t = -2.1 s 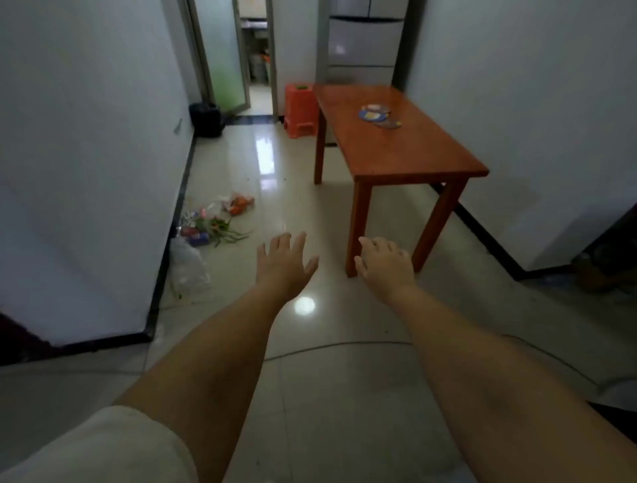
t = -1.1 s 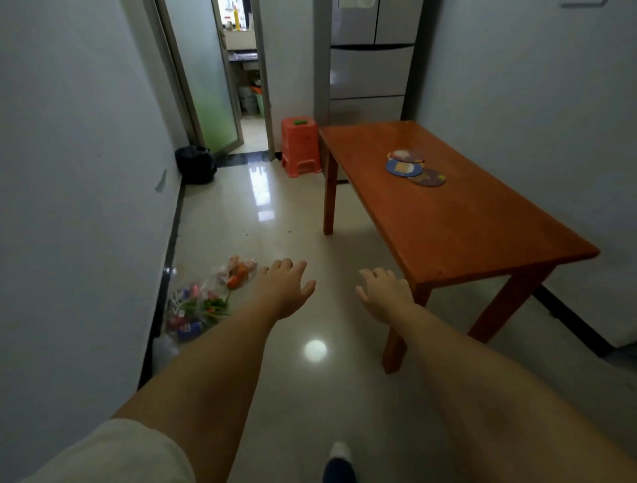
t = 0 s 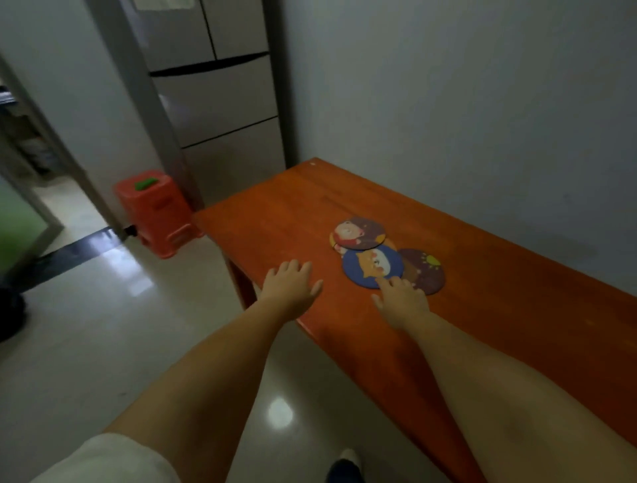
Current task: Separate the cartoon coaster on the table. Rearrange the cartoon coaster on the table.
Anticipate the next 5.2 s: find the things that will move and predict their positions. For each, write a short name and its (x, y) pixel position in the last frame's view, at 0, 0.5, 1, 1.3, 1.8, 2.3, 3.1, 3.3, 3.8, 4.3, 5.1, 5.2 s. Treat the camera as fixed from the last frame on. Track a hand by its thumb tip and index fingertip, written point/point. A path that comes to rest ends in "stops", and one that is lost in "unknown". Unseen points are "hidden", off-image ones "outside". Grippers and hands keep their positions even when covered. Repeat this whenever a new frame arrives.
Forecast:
purple coaster with pink bear and balloon: (359, 234) (359, 234) (356, 232) (354, 230) (282, 218) (261, 229) stops
blue coaster with shiba dog: (373, 266) (373, 266) (373, 266) (373, 266) (373, 266) (373, 266) (373, 266) (371, 266) (395, 288) (463, 388) (467, 392) (467, 392)
left hand: (321, 279)/(306, 262) (339, 229)/(329, 226) (338, 227)/(333, 232) (332, 228)/(331, 219) (262, 219)/(261, 211) (248, 225)/(245, 225) (354, 247)/(360, 245) (355, 248)/(357, 249) (374, 268)/(371, 263) (429, 351)/(430, 346) (361, 254)/(355, 257) (350, 241)/(344, 248)
right hand: (372, 293)/(377, 276) (384, 241)/(392, 243) (379, 235)/(372, 242) (377, 243)/(375, 239) (305, 227)/(301, 225) (282, 226)/(288, 240) (405, 273)/(414, 286) (403, 279)/(397, 284) (432, 300)/(432, 303) (510, 411)/(514, 415) (420, 289)/(422, 292) (406, 272)/(401, 276)

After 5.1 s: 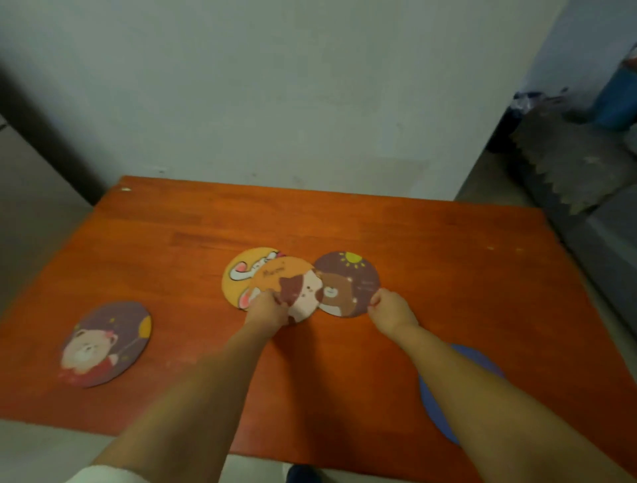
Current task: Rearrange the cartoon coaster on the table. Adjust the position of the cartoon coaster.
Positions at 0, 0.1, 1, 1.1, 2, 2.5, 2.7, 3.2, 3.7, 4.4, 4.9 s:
orange Meow cat coaster: (286, 289) (286, 290) (357, 296) (398, 313) outside outside outside (574, 272) (540, 315) (545, 317) (545, 317)
left hand: (285, 301)/(282, 311) (260, 290)/(258, 304) (318, 287)/(314, 290) (359, 300)/(356, 307) outside outside outside (572, 296)/(579, 297) (541, 350)/(557, 351) (498, 259)/(481, 265) (462, 164)/(450, 170)
right hand: (371, 306)/(372, 306) (345, 294)/(343, 300) (397, 299)/(397, 301) (447, 322)/(445, 323) outside outside outside (593, 246)/(591, 247) (533, 281)/(537, 280) (511, 206)/(497, 201) (473, 127)/(463, 128)

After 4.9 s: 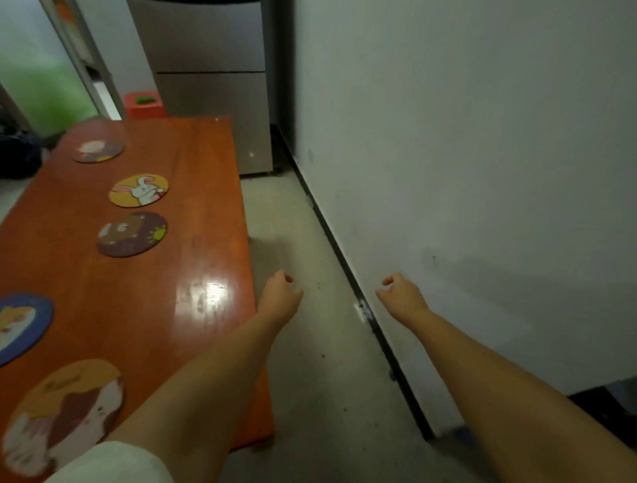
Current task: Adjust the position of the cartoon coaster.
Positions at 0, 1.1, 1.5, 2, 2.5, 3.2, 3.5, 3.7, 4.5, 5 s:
brown coaster with bear and sun: (132, 234) (132, 234) (132, 234) (138, 237) (187, 279) (184, 295) stops
yellow coaster with white rabbit: (138, 190) (138, 190) (138, 190) (138, 190) (138, 190) (138, 190) (138, 190) (138, 190) (146, 171) (190, 141)
left hand: (298, 289)/(290, 283) (144, 247)/(138, 254) (117, 251)/(110, 266) (119, 251)/(119, 261) (171, 299)/(171, 302) (165, 297)/(157, 308) (137, 234)/(132, 237) (129, 212)/(124, 217) (123, 186)/(124, 184) (180, 154)/(177, 151)
right hand: (377, 289)/(384, 284) (201, 205)/(203, 206) (148, 210)/(152, 210) (141, 218)/(143, 219) (180, 257)/(181, 259) (184, 239)/(179, 237) (167, 186)/(162, 187) (162, 171)/(158, 173) (150, 161)/(156, 154) (185, 135)/(186, 128)

